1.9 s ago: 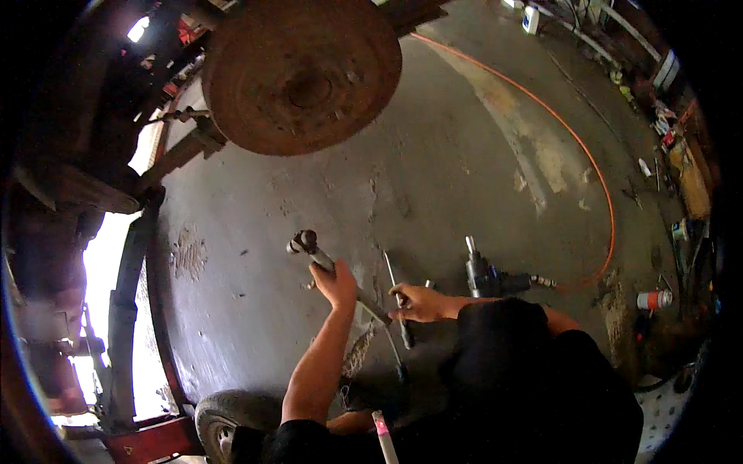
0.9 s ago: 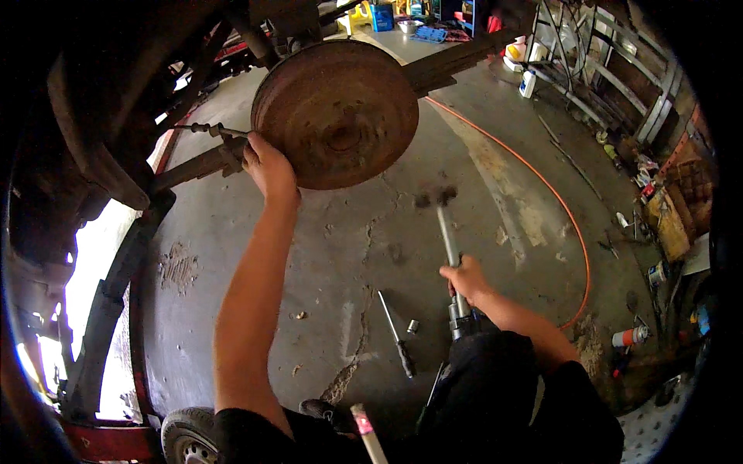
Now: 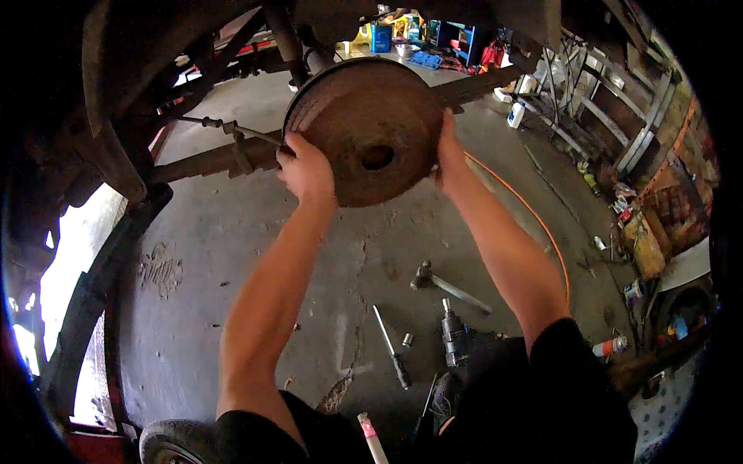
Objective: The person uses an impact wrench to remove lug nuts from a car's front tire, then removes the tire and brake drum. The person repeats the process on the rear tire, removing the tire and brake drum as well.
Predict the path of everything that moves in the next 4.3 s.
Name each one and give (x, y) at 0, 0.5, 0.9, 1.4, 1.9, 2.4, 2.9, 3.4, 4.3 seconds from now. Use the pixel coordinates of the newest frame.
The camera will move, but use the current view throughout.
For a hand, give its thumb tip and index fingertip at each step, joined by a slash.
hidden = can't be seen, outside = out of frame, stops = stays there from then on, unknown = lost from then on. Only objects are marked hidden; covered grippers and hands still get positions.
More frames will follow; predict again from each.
rusty brake drum: (366, 135) (385, 258) (338, 299) (245, 312) (240, 341) (243, 338) (234, 343) (243, 336) (270, 329)
left hand: (285, 130)/(282, 146) (356, 279)/(327, 277) (285, 291)/(287, 302) (228, 297)/(216, 316) (274, 358)/(262, 358) (283, 361)/(272, 360) (281, 374)/(271, 370) (285, 349)/(277, 346) (310, 295)/(307, 288)
right hand: (448, 108)/(424, 120) (448, 210)/(420, 223) (378, 255)/(354, 272) (318, 282)/(320, 291) (366, 286)/(372, 283) (403, 285)/(408, 281) (421, 278)/(424, 273) (426, 275)/(429, 270) (452, 250)/(456, 241)

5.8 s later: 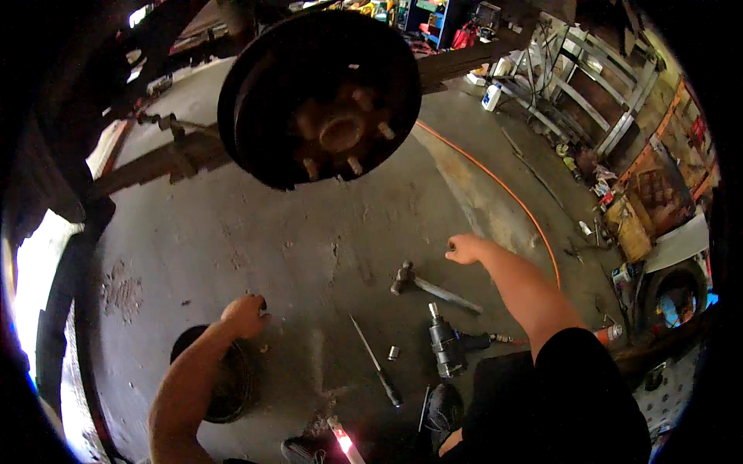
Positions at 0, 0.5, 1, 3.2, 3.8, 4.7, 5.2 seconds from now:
left hand: (267, 316)/(260, 307) (241, 186)/(212, 160) (226, 91)/(206, 101) (250, 95)/(238, 89) (281, 145)/(237, 135) unknown
right hand: (446, 255)/(451, 247) (428, 256)/(432, 248) (423, 253)/(428, 248) (425, 258)/(429, 252) (400, 275)/(400, 271) outside/(500, 435) unknown

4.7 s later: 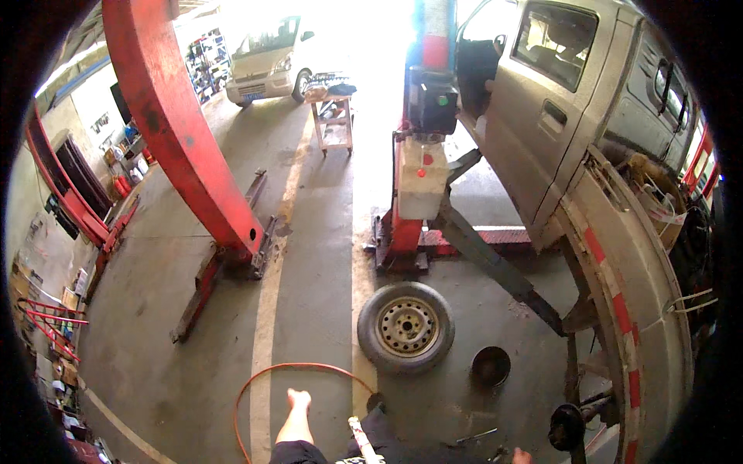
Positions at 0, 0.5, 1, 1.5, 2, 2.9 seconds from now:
left hand: (312, 392)/(307, 390) (294, 404)/(293, 406) (254, 370)/(254, 374) (257, 254)/(257, 256) (296, 153)/(294, 155) (322, 103)/(316, 102)
right hand: (520, 451)/(520, 457) (473, 374)/(476, 374) (396, 290)/(400, 293) (366, 215)/(368, 220) (390, 193)/(392, 199) (412, 133)/(415, 137)

